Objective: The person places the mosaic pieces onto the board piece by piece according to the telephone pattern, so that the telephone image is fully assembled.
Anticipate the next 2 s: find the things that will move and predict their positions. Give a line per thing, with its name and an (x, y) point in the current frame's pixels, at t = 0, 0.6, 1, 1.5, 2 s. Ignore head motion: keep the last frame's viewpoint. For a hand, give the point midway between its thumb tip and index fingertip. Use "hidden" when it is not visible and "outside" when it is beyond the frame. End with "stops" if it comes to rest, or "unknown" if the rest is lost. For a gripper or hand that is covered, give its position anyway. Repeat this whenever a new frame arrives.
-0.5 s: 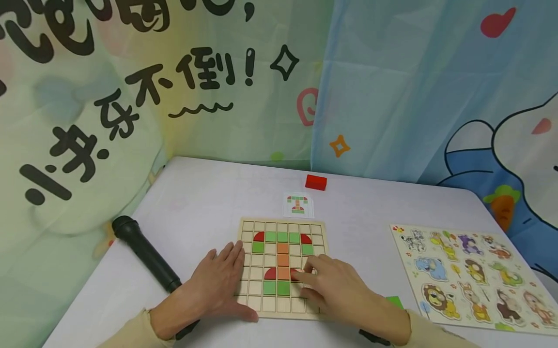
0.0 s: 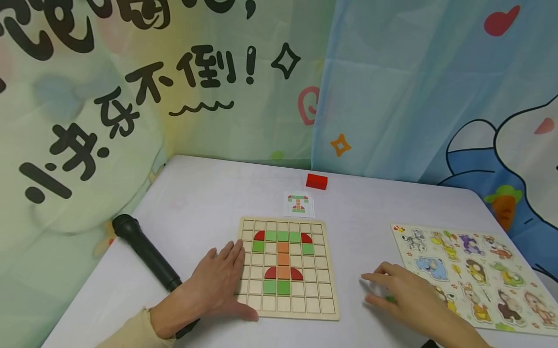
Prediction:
green square mosaic tile: (391, 300) (393, 304) (382, 303) (324, 290) (298, 287)
right hand: (365, 288) (391, 304) (380, 304) (327, 291) (301, 287)

